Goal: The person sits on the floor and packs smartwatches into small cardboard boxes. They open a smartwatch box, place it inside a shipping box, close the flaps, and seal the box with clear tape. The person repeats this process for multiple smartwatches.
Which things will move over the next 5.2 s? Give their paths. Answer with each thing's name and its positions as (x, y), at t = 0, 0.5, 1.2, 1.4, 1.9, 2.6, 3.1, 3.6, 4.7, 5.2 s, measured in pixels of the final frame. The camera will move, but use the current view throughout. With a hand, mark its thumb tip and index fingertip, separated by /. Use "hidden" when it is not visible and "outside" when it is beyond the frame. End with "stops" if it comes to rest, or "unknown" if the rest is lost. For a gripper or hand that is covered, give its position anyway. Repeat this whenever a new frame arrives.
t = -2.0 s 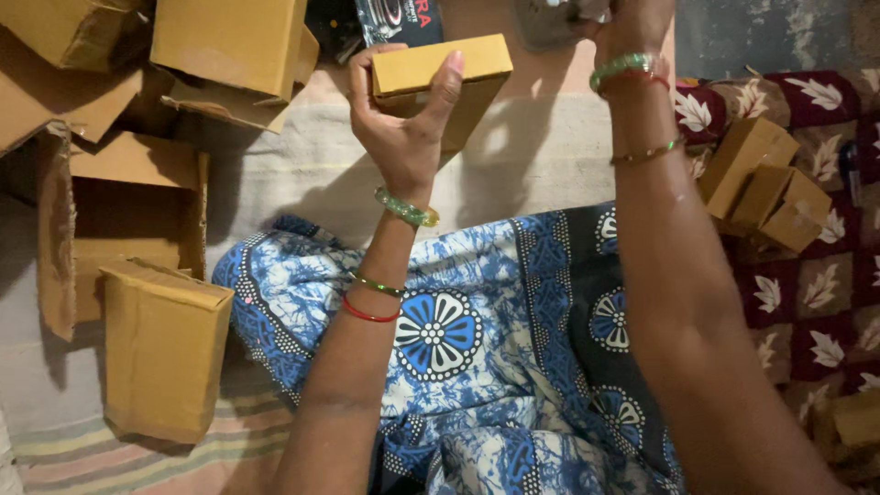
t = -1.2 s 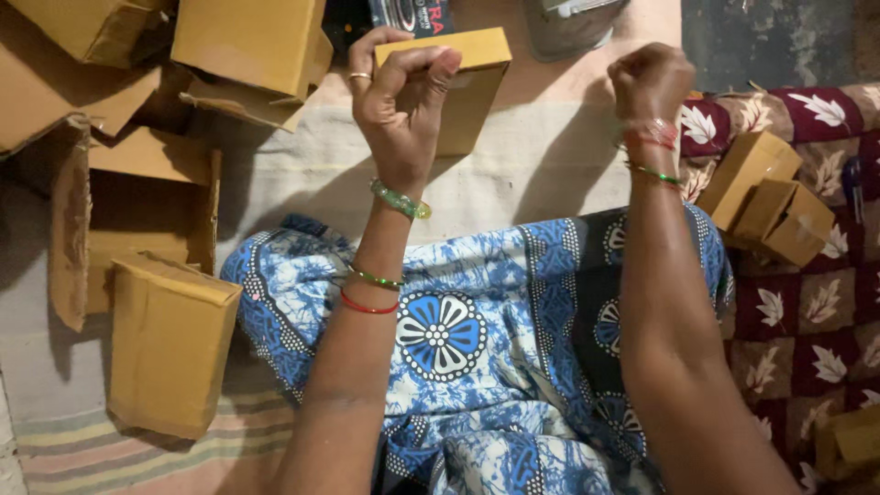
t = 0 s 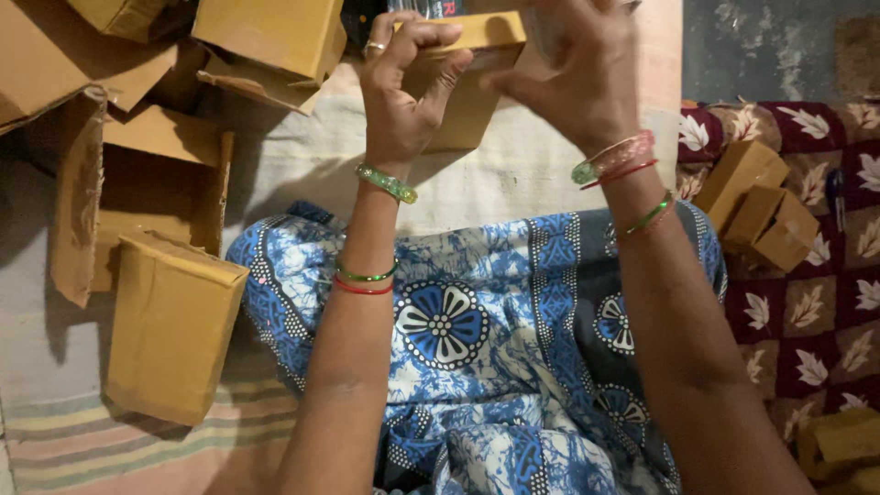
small closed cardboard shipping box: (465, 71) (457, 78) (459, 79) (463, 84) (474, 146) (476, 142) (480, 143) (483, 173) (497, 145) (483, 149)
left hand: (470, 60)/(449, 34) (485, 71)/(451, 51) (418, 45)/(430, 18) (428, 49)/(423, 15) (440, 123)/(402, 88) (429, 148)/(389, 135) (421, 149)/(387, 131) (406, 192)/(384, 183) (382, 176)/(394, 153) (431, 174)/(407, 157)
right hand: (495, 77)/outside (471, 72)/(499, 47) (457, 93)/(458, 41) (458, 96)/(469, 41) (539, 133)/(540, 137) (539, 120)/(546, 89) (456, 160)/(496, 105) (509, 158)/(546, 106) (437, 215)/(426, 167) (514, 146)/(548, 96)

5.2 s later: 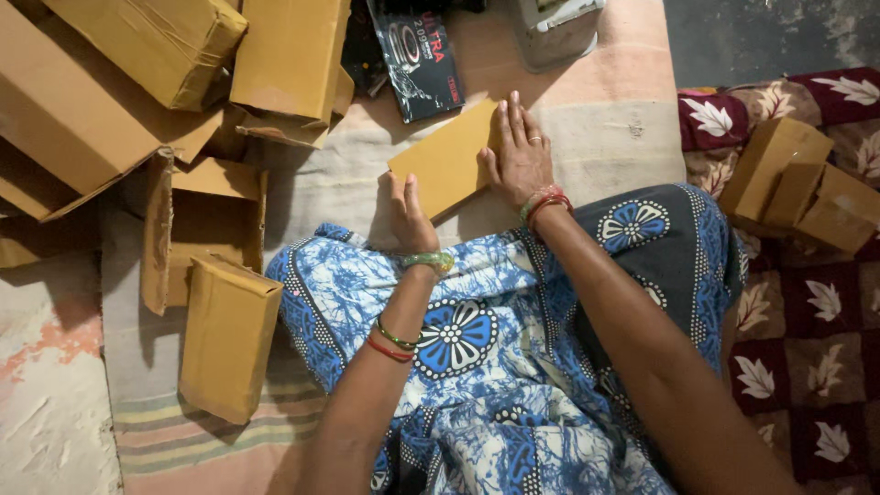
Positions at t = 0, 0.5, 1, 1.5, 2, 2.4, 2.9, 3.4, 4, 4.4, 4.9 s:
small closed cardboard shipping box: (457, 157) (456, 158) (457, 160) (454, 159) (467, 161) (456, 160) (467, 177) (768, 194) (775, 297) stops
cardboard shipping box with worn flaps: (291, 58) (291, 58) (291, 58) (291, 58) (291, 58) (291, 58) (291, 58) (291, 58) (272, 101) (253, 103) (267, 152)
left hand: (410, 182)/(396, 173) (418, 183)/(395, 175) (411, 180)/(394, 173) (421, 180)/(393, 175) (405, 183)/(395, 174) (420, 176)/(398, 171) (401, 190)/(395, 173) (361, 172)/(346, 172) (292, 141)/(303, 138) (240, 162)/(261, 156) (265, 127)/(270, 142)
right hand: (485, 151)/(505, 103) (451, 178)/(463, 131) (469, 152)/(485, 105) (471, 146)/(504, 99) (436, 180)/(429, 136) (462, 152)/(491, 100) (498, 144)/(513, 145) (817, 170)/(813, 166) (824, 201)/(844, 197) (474, 113)/(498, 85) (410, 120)/(436, 29)

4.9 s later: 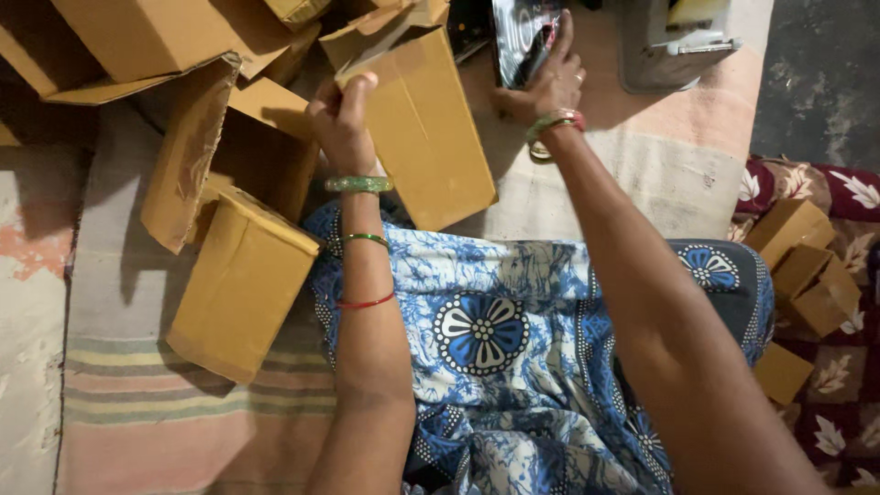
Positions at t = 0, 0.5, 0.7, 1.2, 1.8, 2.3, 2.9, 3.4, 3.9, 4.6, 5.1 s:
cardboard shipping box with worn flaps: (417, 127) (522, 151) (540, 144) stops
black smartwatch box lid: (527, 34) (634, 123) (605, 122) (588, 105) (578, 113) (576, 112) (566, 121) (591, 129) (648, 159) (563, 108) (631, 101)
white tray with orange-strap smartwatch: hidden hidden hidden hidden hidden hidden hidden hidden (572, 170) (501, 136) (484, 100)
left hand: (364, 71)/(361, 90) (499, 110)/(445, 84) (545, 114)/(529, 81) (553, 124)/(553, 94) (540, 124)/(523, 76) (533, 127)/(522, 80) (522, 138)/(514, 75) (542, 132)/(522, 37) (563, 161)/(558, 68) (474, 78)/(512, 73) (436, 58)/(470, 22)
right hand: (498, 104)/(570, 15) (595, 200)/(646, 135) (568, 195)/(604, 131) (579, 167)/(581, 125) (568, 173)/(572, 129) (562, 176)/(572, 126) (560, 193)/(566, 135) (563, 194)/(571, 121) (619, 130)/(609, 82) (561, 188)/(583, 114) (631, 124)/(578, 120)

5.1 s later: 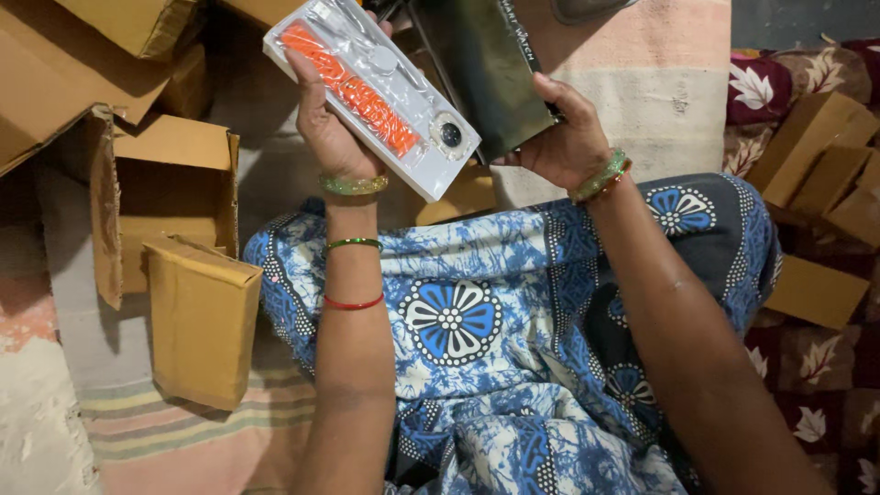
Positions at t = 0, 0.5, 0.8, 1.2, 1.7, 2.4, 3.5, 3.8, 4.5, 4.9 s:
black smartwatch box lid: (484, 71) (479, 78) (477, 79) (476, 80) (477, 81) (446, 71) (409, 98) (415, 98) (398, 96) (397, 101)
white tray with orange-strap smartwatch: (371, 94) (363, 91) (361, 92) (356, 91) (355, 91) (369, 94) (388, 124) stops
left hand: (293, 69)/(329, 12) (290, 73)/(318, 10) (285, 72)/(322, 10) (287, 77)/(311, 9) (286, 75)/(306, 11) (313, 77)/(310, 23) (324, 66)/(351, 15) (332, 59)/(373, 16) (326, 75)/(323, 41) (330, 68)/(333, 42)
right hand: (542, 76)/(492, 82) (536, 89)/(489, 90) (534, 89)/(488, 94) (535, 89)/(487, 94) (532, 91)/(486, 94) (478, 141)/(472, 81) (450, 200)/(436, 112) (448, 205)/(435, 110) (450, 208)/(428, 109) (453, 179)/(451, 86)

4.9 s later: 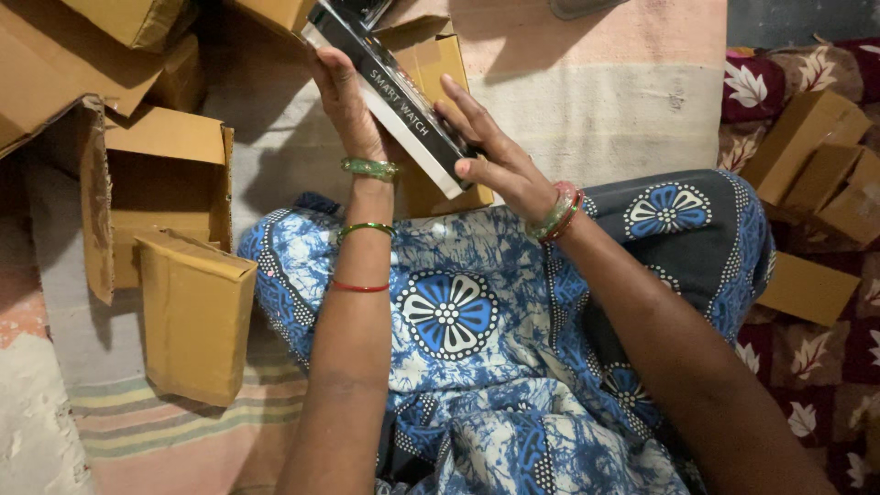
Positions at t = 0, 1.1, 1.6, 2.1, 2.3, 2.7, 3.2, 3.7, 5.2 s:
cardboard shipping box with worn flaps: (432, 96) (432, 96) (432, 96) (432, 96) (432, 96) (433, 128) (405, 81) (408, 88) (452, 122)
black smartwatch box lid: (395, 94) (415, 72) (393, 67) (414, 64) (467, 45) (595, 29) (617, 23) (721, 57) (620, 71)
white tray with orange-strap smartwatch: (385, 115) (407, 87) (384, 83) hidden hidden hidden hidden hidden hidden
left hand: (326, 59)/(330, 33) (429, 90)/(357, 21) (379, 69)/(370, 35) (384, 55)/(402, 37) (388, 44)/(382, 24) (429, 78)/(359, 55) (387, 42)/outside (370, 19)/outside (441, 57)/(448, 48)
right hand: (452, 173)/(451, 78) (457, 166)/(461, 70) (436, 163)/(442, 88) (487, 108)/(516, 75) (529, 79)/(539, 44) (638, 51)/(672, 3) (721, 52)/(738, 25) outside (772, 130)/outside

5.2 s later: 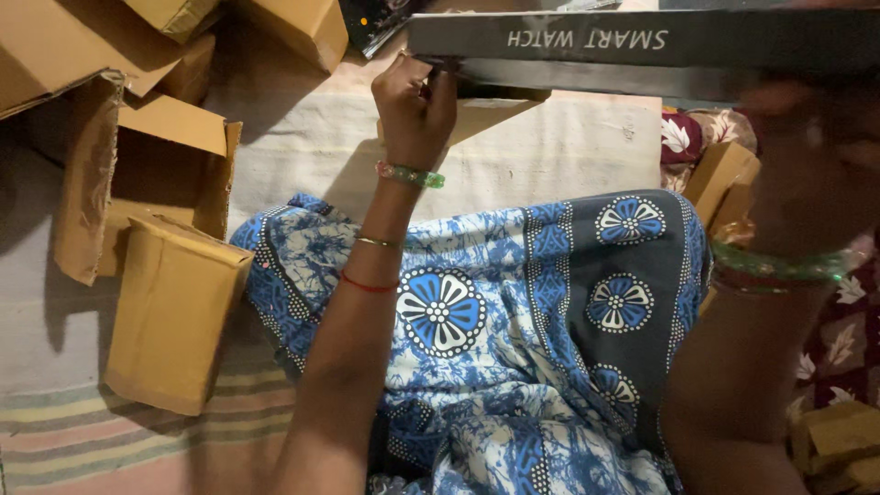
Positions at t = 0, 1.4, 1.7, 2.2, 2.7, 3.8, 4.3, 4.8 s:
cardboard shipping box with worn flaps: (470, 103) (407, 65) (402, 66) (400, 64) (398, 66) (414, 50) (418, 24) (407, 9)
black smartwatch box lid: (619, 52) (416, 48) (416, 48) hidden hidden hidden hidden hidden
left hand: (442, 66)/(448, 59) (378, 57)/outside (380, 54)/(368, 13) (411, 54)/(385, 13) (398, 62)/(388, 27) (406, 43)/(386, 45) (404, 38)/(384, 40) (406, 31)/(386, 33)
right hand: (711, 104)/(770, 41) (494, 44)/(491, 30) (472, 41)/(475, 4) (456, 36)/(463, 0) (448, 43)/(452, 13) (447, 83)/(431, 39) outside outside

